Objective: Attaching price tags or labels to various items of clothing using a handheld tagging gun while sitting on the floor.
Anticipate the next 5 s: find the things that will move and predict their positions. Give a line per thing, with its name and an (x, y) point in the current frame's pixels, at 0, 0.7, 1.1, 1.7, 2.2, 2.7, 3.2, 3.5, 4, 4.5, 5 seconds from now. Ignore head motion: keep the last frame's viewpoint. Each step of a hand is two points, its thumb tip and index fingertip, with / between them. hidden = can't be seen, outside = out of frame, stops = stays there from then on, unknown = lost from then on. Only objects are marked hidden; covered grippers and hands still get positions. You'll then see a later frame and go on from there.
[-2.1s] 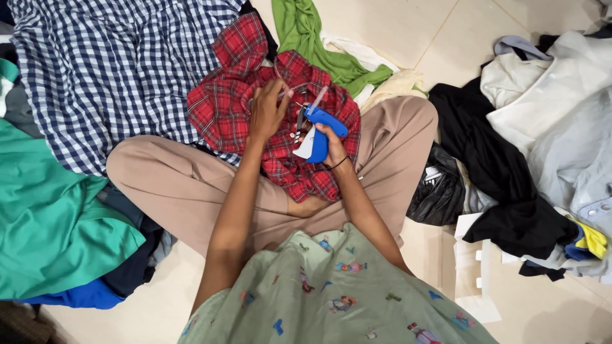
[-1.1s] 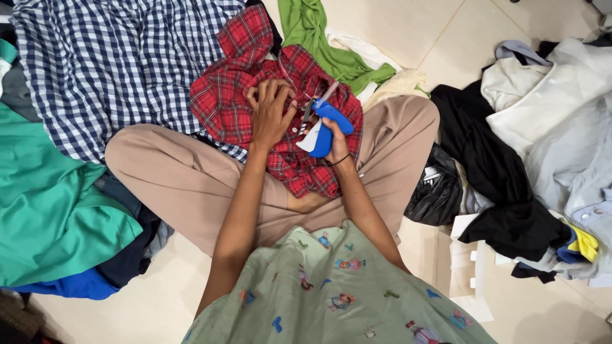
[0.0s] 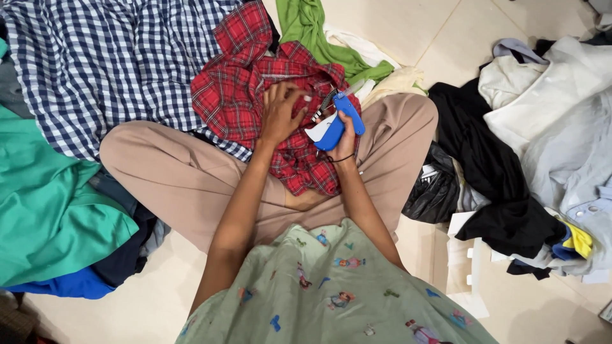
blue tagging gun: (341, 119) (350, 121) (348, 121) (349, 122) (346, 122) (331, 125) (329, 126) (335, 127) (338, 128) (333, 125) (334, 121)
black and white striped tag: (322, 108) (334, 108) (329, 109) (331, 110) (325, 111) (312, 120) (309, 121) (315, 114) (322, 118) (314, 120) (315, 117)
left hand: (305, 109)/(306, 95) (311, 96)/(322, 83) (324, 82)/(325, 78) (299, 76)/(306, 79) (309, 95)/(308, 83) (308, 95)/(304, 81) (304, 96)/(305, 86) (299, 93)/(306, 88) (300, 99)/(302, 96) (301, 106)/(301, 102) (301, 111)/(304, 108)
right hand: (343, 110)/(334, 109) (355, 110)/(346, 106) (347, 107)/(344, 103) (350, 109)/(343, 106) (339, 112)/(340, 106) (322, 125)/(326, 100) (308, 118)/(317, 105) (325, 114)/(329, 108) (337, 121)/(332, 115) (326, 119)/(322, 110) (320, 111)/(319, 104)

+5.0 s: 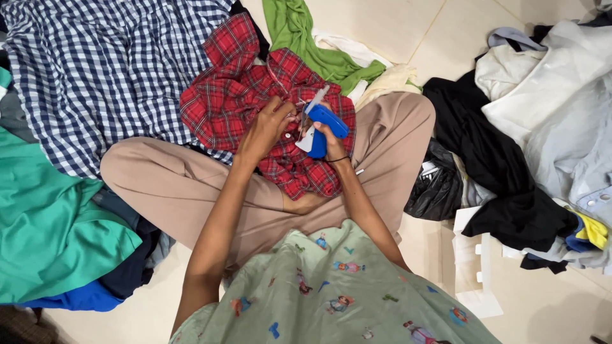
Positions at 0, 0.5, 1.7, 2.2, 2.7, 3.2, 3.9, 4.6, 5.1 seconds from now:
right hand: (308, 116)/(306, 109) (306, 117)/(309, 107) (299, 124)/(304, 113) (298, 122)/(304, 108) (304, 127)/(309, 115) (300, 124)/(304, 113) (299, 129)/(304, 120) (292, 119)/(292, 119) (298, 122)/(301, 132)

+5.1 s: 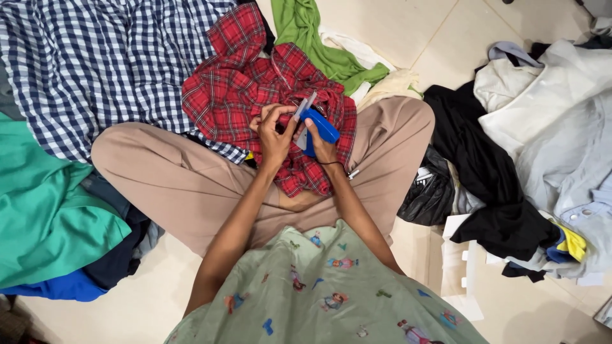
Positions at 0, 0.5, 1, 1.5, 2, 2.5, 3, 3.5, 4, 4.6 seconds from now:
blue tagging gun: (317, 127) (315, 129) (313, 129) (312, 133) (321, 133) (334, 92) (322, 112) (342, 107) (376, 103) (384, 103)
red plaid shirt: (267, 103) (266, 106) (266, 106) (266, 107) (266, 109) (266, 111) (268, 109) (268, 112) (278, 117) (286, 117)
black and white striped tag: hidden hidden (287, 116) (280, 112) (279, 113) hidden hidden hidden (322, 112) (322, 112)
left hand: (298, 116)/(296, 109) (295, 118)/(294, 112) (291, 113)/(287, 109) (280, 109)/(277, 107) (280, 111)/(276, 107) (293, 123)/(296, 122) (301, 128)/(303, 128) (299, 121)/(280, 97) (278, 102)/(272, 76) (268, 99)/(263, 93)
right hand: (305, 121)/(306, 130) (304, 120)/(303, 137) (299, 121)/(292, 131) (297, 126)/(292, 135) (300, 126)/(299, 126) (323, 101)/(322, 89) (313, 129)/(309, 112) (320, 116)/(325, 87) (349, 105)/(362, 89) (361, 114)/(372, 87)

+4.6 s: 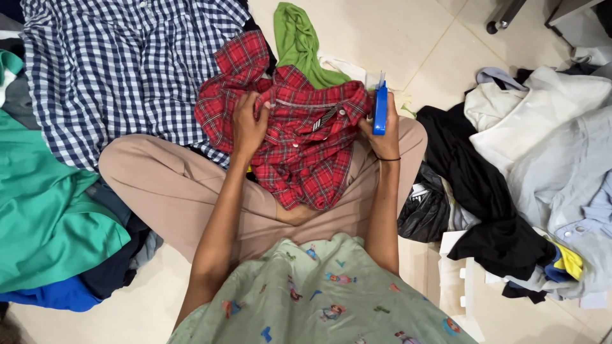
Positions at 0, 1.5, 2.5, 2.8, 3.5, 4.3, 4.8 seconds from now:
blue tagging gun: (381, 109) (337, 120) (264, 45) outside outside outside outside
red plaid shirt: (287, 122) (280, 134) (154, 127) (122, 54) (145, 50) (134, 30) (135, 31)
left hand: (269, 105)/(265, 99) (236, 122)/(230, 108) outside outside outside (193, 49)/(174, 26) (189, 66)/(173, 36)
right hand: (359, 120)/(369, 94) (335, 134)/(334, 123) (256, 70)/(251, 50) outside outside outside outside

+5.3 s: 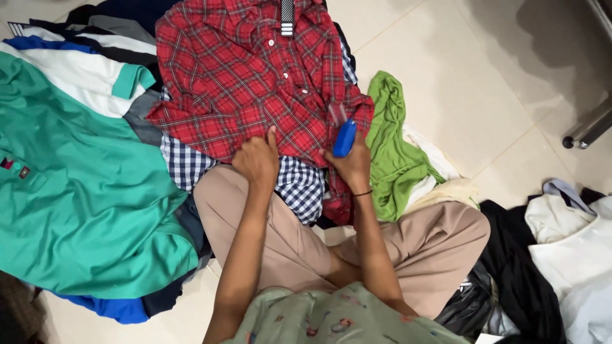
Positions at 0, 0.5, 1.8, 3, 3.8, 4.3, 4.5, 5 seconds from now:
blue tagging gun: (344, 139) (352, 160) (313, 176) (349, 154) (346, 184) (336, 182) (319, 180) (359, 179)
red plaid shirt: (256, 84) (257, 102) (252, 146) (250, 143) (252, 146) (241, 133) (243, 139) (257, 139)
left hand: (273, 131)/(263, 151) (301, 149)/(275, 133) (257, 157)/(243, 134) (265, 180)/(243, 162) (303, 166)/(292, 145) (301, 175)/(298, 157) (302, 156)/(300, 132) (313, 163)/(310, 145)
right hand: (320, 152)/(347, 136) (341, 169)/(353, 159) (288, 180)/(300, 167) (329, 159)/(348, 149) (325, 186)/(336, 176) (327, 197)/(345, 180) (307, 189)/(328, 172) (347, 187)/(367, 175)

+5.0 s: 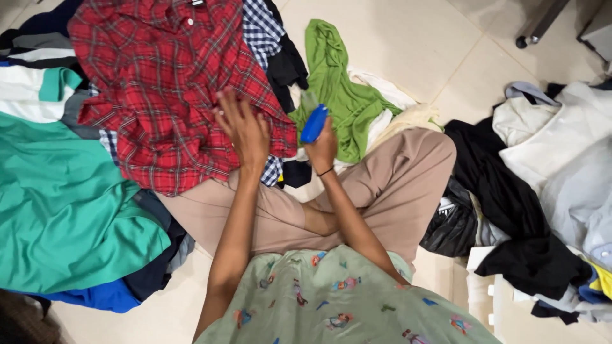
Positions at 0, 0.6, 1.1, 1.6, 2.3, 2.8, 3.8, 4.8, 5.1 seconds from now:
blue tagging gun: (314, 124) (339, 133) (370, 123) (369, 128) (413, 137) (372, 134) (370, 129) (489, 142) (413, 127)
red plaid shirt: (177, 91) (193, 91) stops
lime green garment: (338, 96) (338, 96) (341, 92) (339, 109) (345, 118) (325, 135) (336, 136) (345, 136) (328, 138)
left hand: (260, 116)/(248, 96) (320, 128)/(319, 129) (315, 132)/(319, 121) (327, 121)/(326, 116) (320, 127)/(323, 131) (319, 114)/(321, 111) (332, 112)/(331, 112) (274, 114)/(276, 116) (269, 118)/(267, 109)
right hand: (305, 135)/(320, 118) (328, 146)/(343, 134) (350, 129)/(357, 122) (359, 139)/(372, 123) (392, 129)/(399, 129) (336, 141)/(359, 111) (340, 143)/(363, 111) (476, 128)/(472, 119) (402, 128)/(414, 128)

